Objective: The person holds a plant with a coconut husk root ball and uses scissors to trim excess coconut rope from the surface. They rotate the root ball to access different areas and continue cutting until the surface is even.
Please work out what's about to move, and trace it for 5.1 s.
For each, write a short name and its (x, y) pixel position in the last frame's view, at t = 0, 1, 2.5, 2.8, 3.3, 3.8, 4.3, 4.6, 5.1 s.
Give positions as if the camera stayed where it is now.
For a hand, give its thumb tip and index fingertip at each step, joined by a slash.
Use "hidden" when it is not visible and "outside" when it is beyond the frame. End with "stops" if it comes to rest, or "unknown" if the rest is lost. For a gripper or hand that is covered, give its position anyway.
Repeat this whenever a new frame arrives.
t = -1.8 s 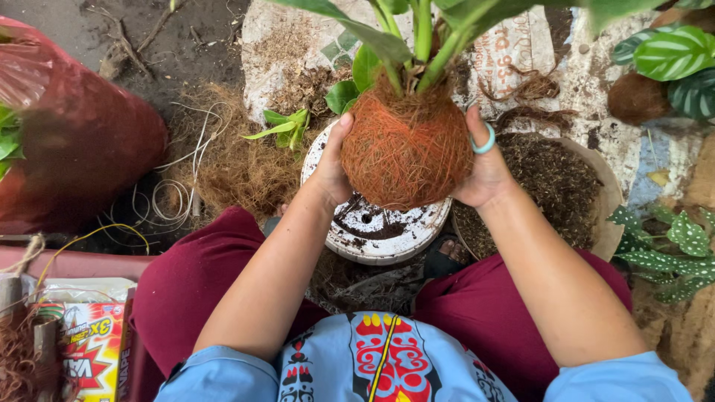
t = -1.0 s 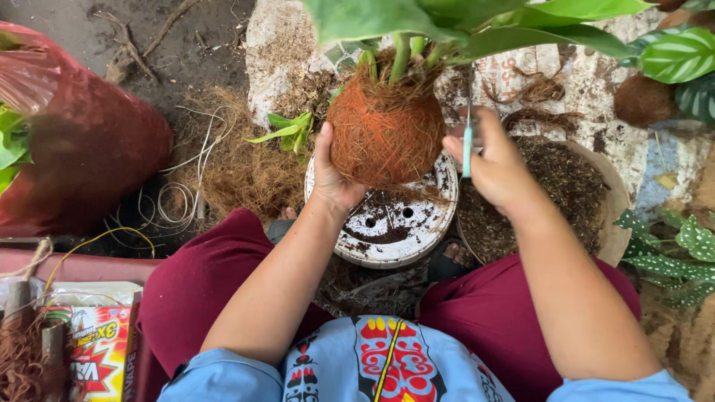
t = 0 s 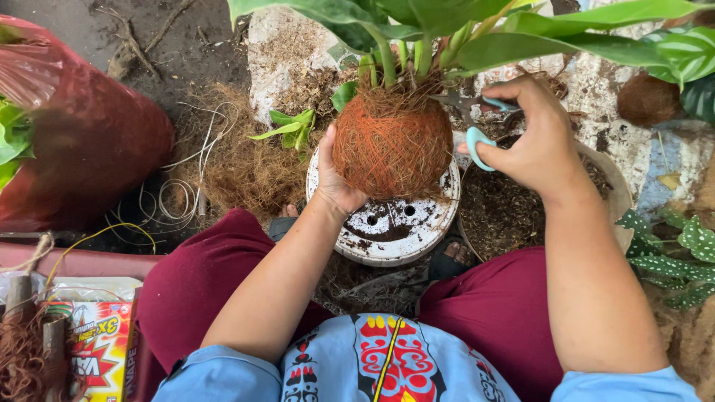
leafy plant with coconut husk root ball: (393, 136) (395, 148) (399, 152) (398, 151) (397, 146) (397, 146) (377, 123) (378, 128) (392, 138)
scissors with light blue handles: (476, 123) (479, 133) (477, 142) (478, 137) (464, 143) (465, 141) (502, 168) (439, 173) (449, 172)
left hand: (327, 125)/(377, 117) (333, 124)/(382, 121) (340, 128)/(385, 127) (336, 127)/(383, 124) (340, 129)/(379, 126) (340, 130)/(379, 124) (320, 117)/(353, 108) (315, 121)/(357, 111) (334, 126)/(373, 119)
right hand: (462, 146)/(491, 97) (485, 151)/(495, 102) (477, 164)/(485, 115) (484, 147)/(483, 119) (465, 165)/(471, 125) (471, 158)/(465, 134) (496, 188)/(490, 152) (440, 187)/(443, 160) (446, 128)/(445, 91)

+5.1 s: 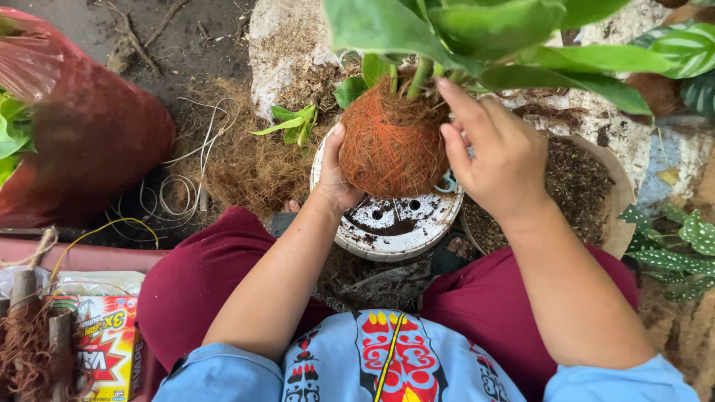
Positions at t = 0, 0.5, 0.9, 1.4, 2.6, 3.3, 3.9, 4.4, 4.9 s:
leafy plant with coconut husk root ball: (394, 136) (391, 140) (387, 135) (389, 142) (378, 129) (380, 128) (377, 120) (387, 132) (386, 134)
scissors with light blue handles: (448, 182) (448, 182) (448, 182) (448, 182) (448, 182) (440, 170) (515, 137) (437, 142) (440, 141)
left hand: (336, 125)/(376, 117) (332, 131)/(369, 121) (324, 127)/(368, 118) (328, 129)/(373, 121) (312, 123)/(357, 110) (313, 122)/(361, 110) (309, 123)/(354, 106) (325, 129)/(367, 119) (326, 132)/(369, 120)
right hand: (450, 128)/(450, 91) (465, 114)/(454, 107) (463, 174)/(454, 158) (431, 113)/(438, 107) (482, 234)/(460, 226) (450, 183)/(463, 158) (508, 168)/(543, 137) (424, 180)/(467, 138) (429, 170)/(465, 151)

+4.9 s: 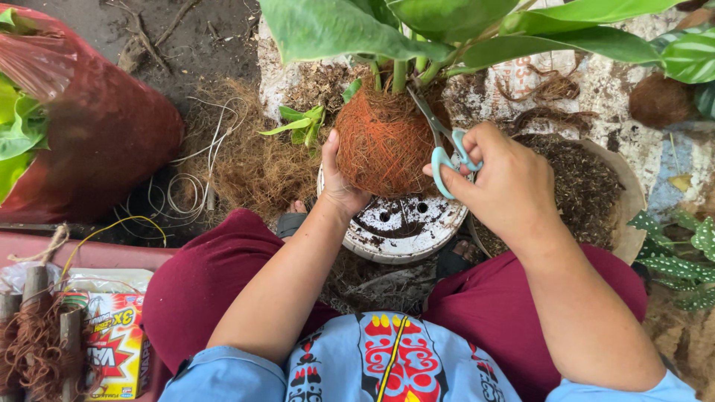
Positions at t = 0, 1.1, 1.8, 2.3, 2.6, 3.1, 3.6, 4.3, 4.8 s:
leafy plant with coconut husk root ball: (391, 135) (391, 143) (389, 149) (393, 153) (395, 155) (396, 157) (395, 156) (395, 156) (392, 141)
scissors with light blue handles: (444, 143) (475, 133) (481, 139) (485, 154) (488, 153) (480, 152) (486, 150) (486, 147) (476, 155)
right hand: (433, 171)/(469, 153) (478, 164)/(506, 116) (495, 166)/(493, 94) (495, 166)/(503, 95) (497, 166)/(508, 100) (482, 177)/(489, 102) (494, 164)/(508, 102) (490, 158)/(499, 101) (470, 179)/(488, 136)

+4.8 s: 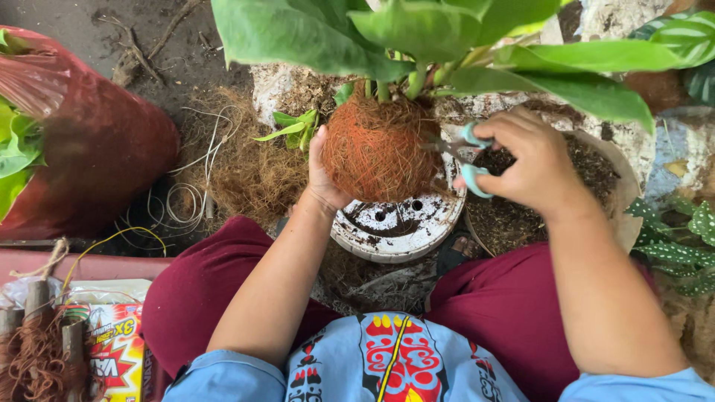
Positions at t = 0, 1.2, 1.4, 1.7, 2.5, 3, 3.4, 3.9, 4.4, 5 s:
leafy plant with coconut husk root ball: (381, 142) (389, 145) (389, 148) (368, 132) (373, 132) (386, 133) (402, 134) (403, 134) (406, 136) (403, 144)
scissors with light blue handles: (461, 153) (434, 142) (427, 143) (485, 138) hidden hidden hidden hidden hidden hidden
left hand: (320, 127)/(365, 120) (331, 138)/(369, 128) (333, 139)/(371, 132) (304, 132)/(349, 119) (300, 127)/(349, 109) (313, 125)/(367, 112) (343, 109)/(366, 95) (336, 111)/(379, 103) (338, 111)/(376, 98) (353, 114)/(374, 105)
right hand: (458, 177)/(473, 134) (424, 125)/(455, 121) (422, 121)/(449, 121) (463, 146)/(491, 123) (427, 170)/(439, 141) (452, 87)/(438, 71) (465, 91)/(441, 91) (468, 76)/(433, 66) (471, 88)/(418, 88) (486, 100)/(441, 97)

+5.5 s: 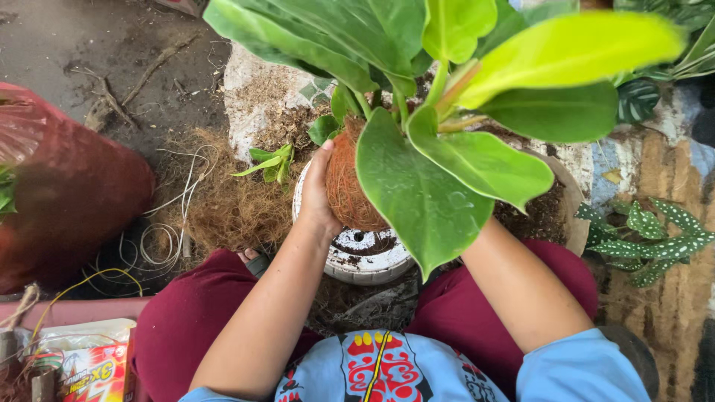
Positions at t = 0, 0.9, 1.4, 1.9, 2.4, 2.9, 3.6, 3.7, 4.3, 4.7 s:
leafy plant with coconut husk root ball: (371, 170) (387, 172) (384, 170) (380, 167) (386, 171) (379, 162) (383, 171) (378, 176) (383, 174) (391, 176)
left hand: (328, 142)/(350, 139) (338, 154)/(354, 151) (324, 145)/(358, 149) (312, 140)/(351, 134) (334, 147)/(371, 149) (327, 144)/(342, 135) (324, 138)/(345, 132) (323, 140)/(355, 133) (335, 144)/(370, 141) (341, 143)/(375, 142)
right hand: (434, 113)/(395, 113) (425, 127)/(386, 126) (427, 107)/(385, 113) (422, 116)/(386, 113) (434, 112)/(411, 111) (425, 120)/(420, 98) unknown

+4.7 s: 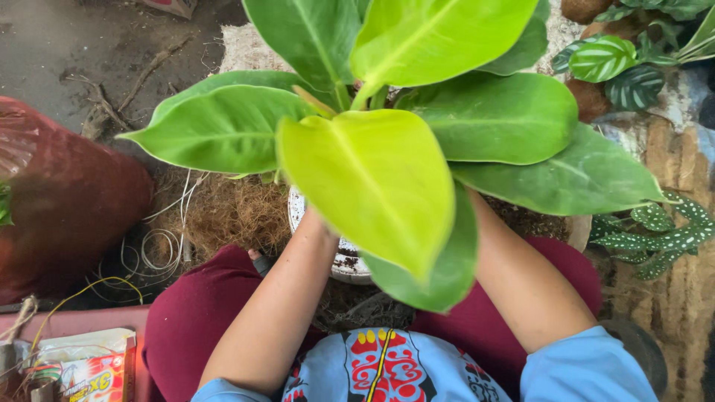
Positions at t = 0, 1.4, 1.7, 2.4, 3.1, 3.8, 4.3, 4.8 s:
leafy plant with coconut husk root ball: (382, 170) (378, 155) (377, 150) (354, 137) (341, 136) (349, 139) (367, 147) (376, 138)
left hand: (330, 139)/(365, 136) (327, 130)/(351, 124) (317, 132)/(344, 127) (279, 127)/(331, 110) (286, 128)/(343, 125) (287, 140)/(345, 130) (301, 143)/(342, 129) (306, 117)/(339, 116)

